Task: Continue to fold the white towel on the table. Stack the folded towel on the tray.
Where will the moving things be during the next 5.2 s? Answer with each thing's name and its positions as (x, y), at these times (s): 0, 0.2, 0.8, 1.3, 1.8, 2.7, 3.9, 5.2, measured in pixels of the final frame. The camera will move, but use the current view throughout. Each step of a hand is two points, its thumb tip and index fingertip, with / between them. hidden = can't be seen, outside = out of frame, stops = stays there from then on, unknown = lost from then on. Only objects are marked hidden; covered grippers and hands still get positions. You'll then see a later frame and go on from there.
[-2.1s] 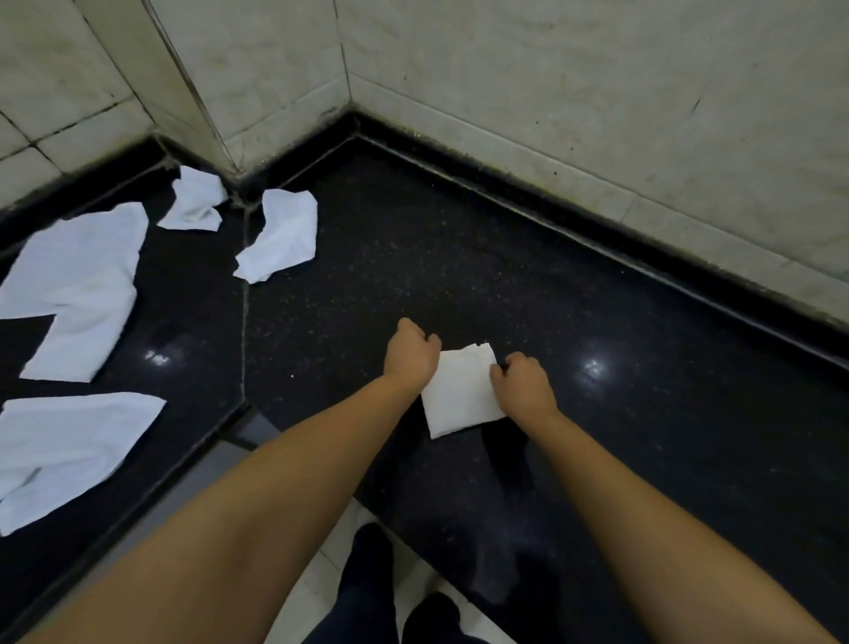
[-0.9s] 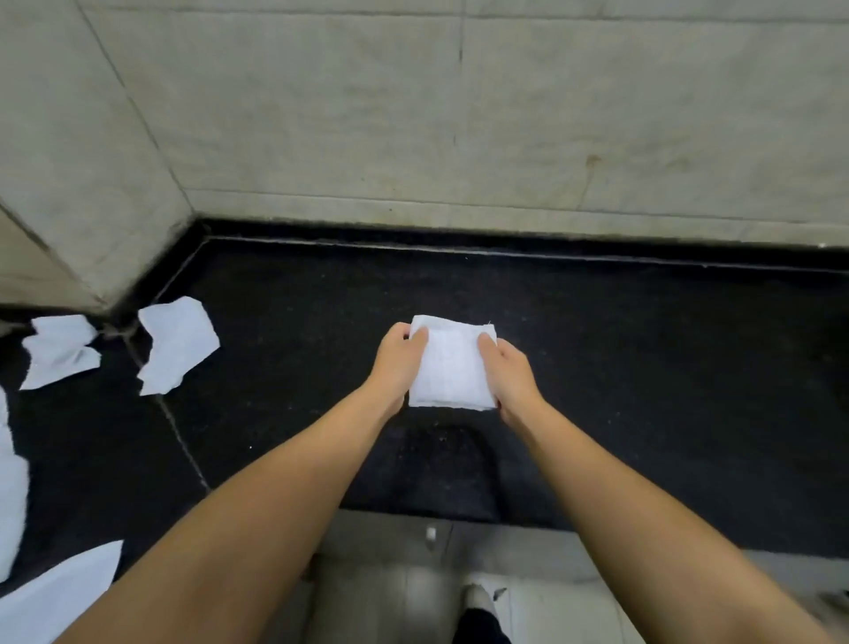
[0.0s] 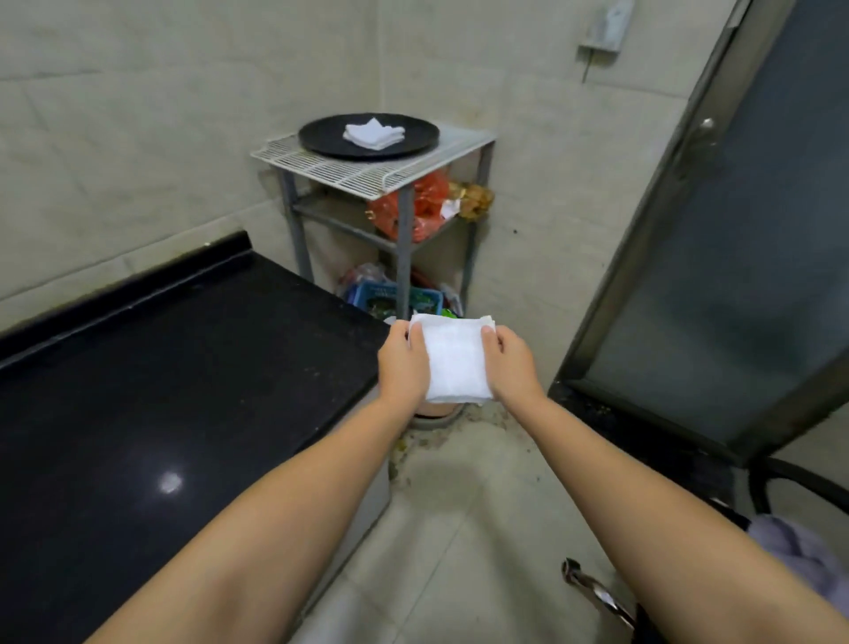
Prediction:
white towel: (454, 359) (477, 284) (420, 125) (369, 116) (364, 138) hidden hidden hidden
left hand: (418, 319)/(423, 337) (443, 248)/(449, 267) (389, 102)/(394, 115) (342, 109)/(349, 123) (341, 132)/(333, 146) (248, 376)/(245, 409) unknown
right hand: (488, 325)/(483, 349) (505, 253)/(503, 276) (437, 99)/(439, 116) (374, 97)/(382, 110) (367, 120)/(383, 126) (258, 351)/(239, 352) outside unknown

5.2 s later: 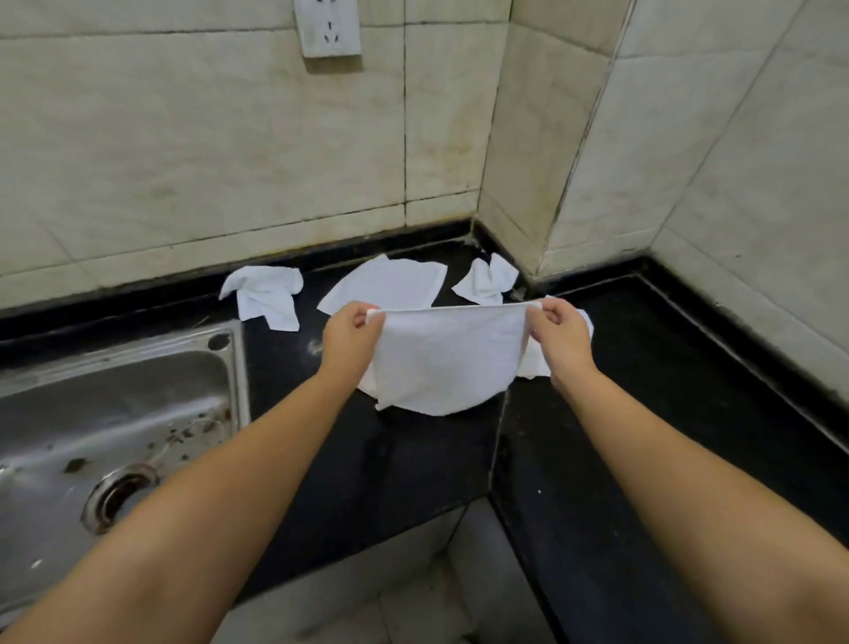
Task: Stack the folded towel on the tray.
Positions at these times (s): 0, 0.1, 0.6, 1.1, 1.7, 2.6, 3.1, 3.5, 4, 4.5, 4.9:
white towel: (448, 356) (468, 345) (481, 435) (474, 429) (484, 423) (516, 414) (519, 421) (515, 428) (562, 415) outside hidden
left hand: (380, 312)/(384, 315) (394, 296)/(398, 301) (420, 427)/(417, 435) (409, 393)/(408, 397) (431, 392)/(429, 395) (529, 422)/(525, 409) (537, 431)/(528, 421) (490, 414)/(473, 418) (543, 382)/(547, 391) outside unknown
right hand: (531, 308)/(529, 307) (553, 294)/(550, 290) (557, 436)/(554, 439) (536, 398)/(539, 405) (434, 401)/(427, 381) (519, 379)/(513, 374) (540, 386)/(546, 380) (531, 412)/(547, 414) (589, 394)/(579, 399) outside unknown

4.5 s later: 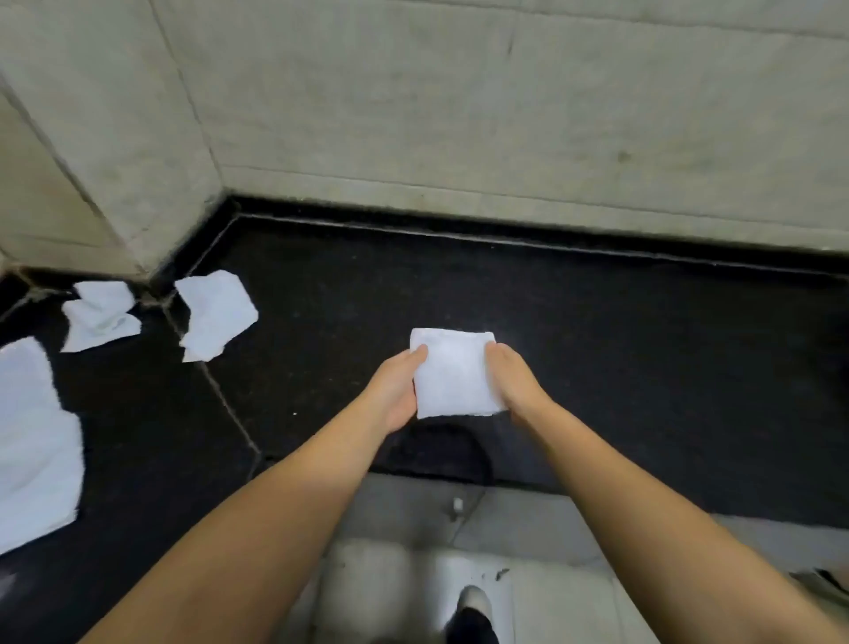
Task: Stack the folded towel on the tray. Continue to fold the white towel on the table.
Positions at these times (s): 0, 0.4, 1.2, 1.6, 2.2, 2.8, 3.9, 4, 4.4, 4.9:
white towel: (455, 373) (835, 482) outside outside outside outside hidden hidden hidden hidden
left hand: (434, 349)/(450, 350) (786, 426)/(801, 446) outside outside outside outside (761, 555)/(714, 548) (707, 544)/(662, 537) (538, 493)/(495, 487) (306, 435)/(281, 425)
right hand: (499, 348)/(483, 358) outside outside outside outside outside (767, 507)/(723, 480) (710, 489)/(671, 468) (538, 453)/(509, 436) (336, 394)/(327, 379)

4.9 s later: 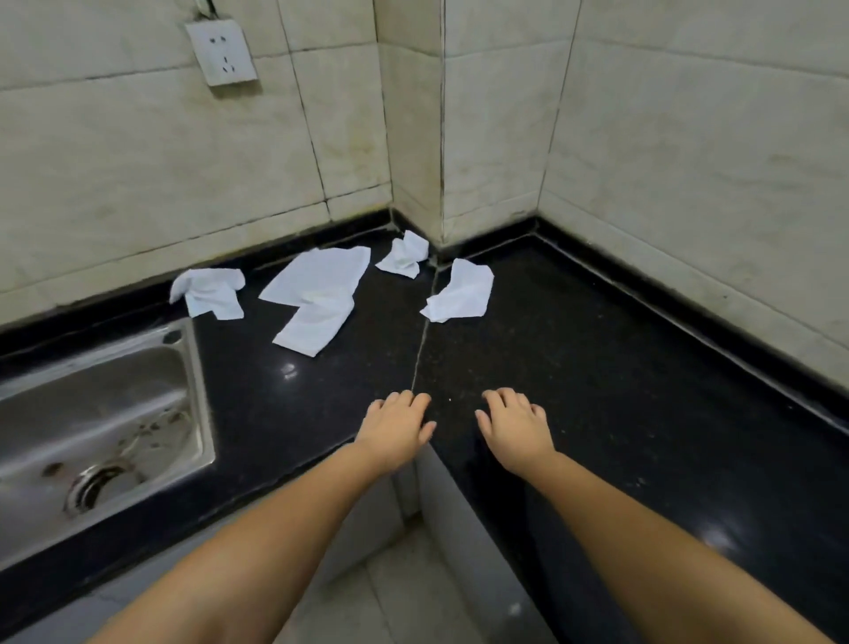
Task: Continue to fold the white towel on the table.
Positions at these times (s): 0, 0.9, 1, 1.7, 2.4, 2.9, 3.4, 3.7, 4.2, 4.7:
white towel: (462, 292) (464, 281) (462, 279) (451, 276) (516, 250) (498, 354) (508, 354) (507, 354) (496, 347) (515, 342)
left hand: (433, 415)/(427, 394) (428, 308)/(424, 311) (430, 309)/(428, 311) (456, 229)/(459, 235) (475, 213)/(479, 217) (454, 349)/(460, 354) (480, 313)/(482, 318) (474, 318)/(479, 314) (452, 330)/(450, 327) (521, 307)/(524, 311)
right hand: (478, 406)/(483, 391) (438, 311)/(435, 304) (441, 299)/(439, 298) (505, 244)/(489, 239) (574, 227)/(568, 238) (542, 391)/(540, 396) (565, 350)/(566, 362) (557, 345)/(572, 336) (430, 393)/(447, 377) (523, 352)/(523, 359)

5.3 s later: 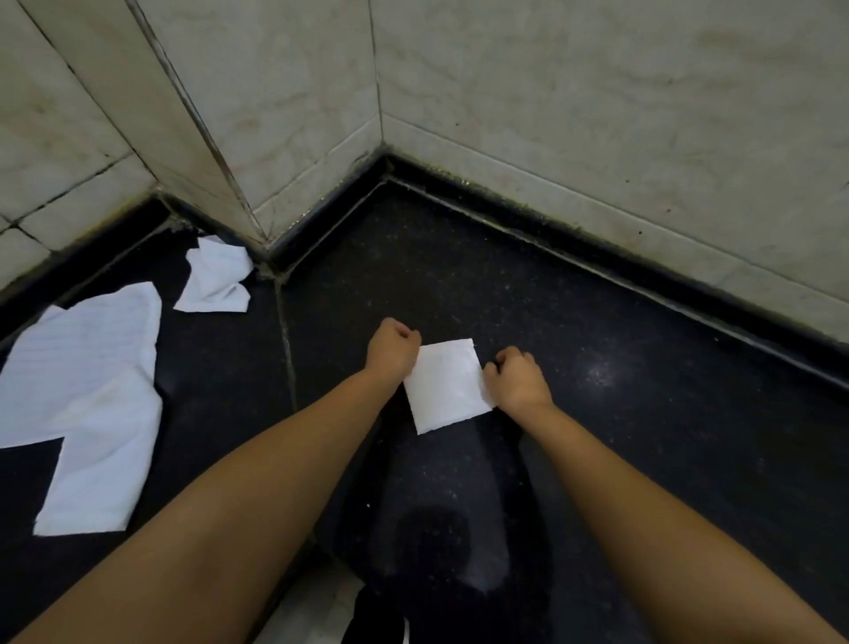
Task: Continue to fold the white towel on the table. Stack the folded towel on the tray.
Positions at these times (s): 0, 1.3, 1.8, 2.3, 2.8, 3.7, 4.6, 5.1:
white towel: (447, 385) outside hidden hidden hidden hidden hidden hidden
left hand: (412, 333)/(404, 333) (820, 630)/outside unknown
right hand: (490, 358)/(499, 356) outside unknown

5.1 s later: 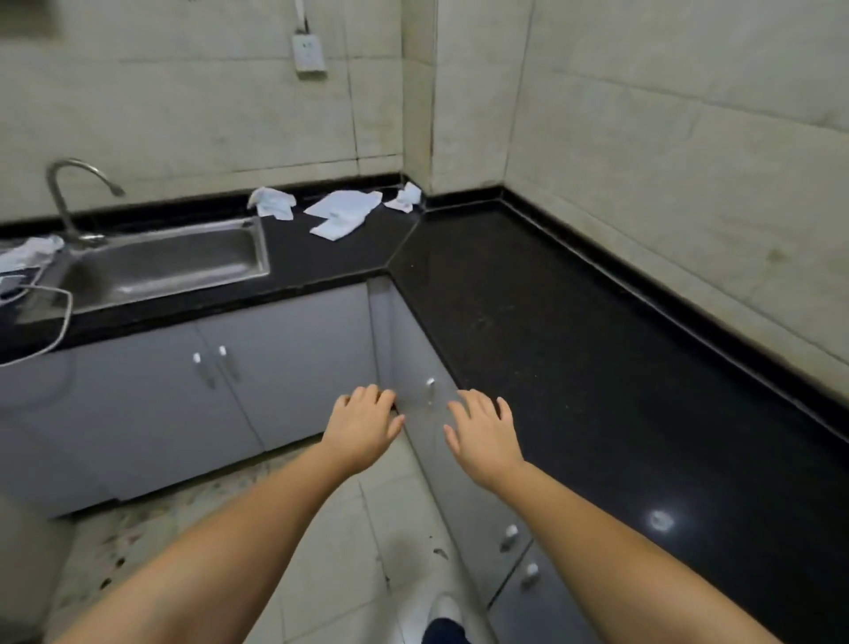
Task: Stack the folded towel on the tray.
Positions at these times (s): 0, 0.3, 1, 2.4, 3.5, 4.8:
white towel: (337, 224) (337, 224) (337, 224) (355, 197) (367, 245) (366, 203)
left hand: (406, 406)/(389, 397) (384, 334)/(373, 329) (336, 238)/(331, 238) (348, 189)/(349, 191) (342, 238)/(342, 244) (344, 197)/(347, 197)
right hand: (446, 444)/(454, 421) (419, 336)/(419, 327) (365, 241)/(369, 239) (381, 173)/(384, 171) (391, 230)/(391, 233) (395, 194)/(395, 194)

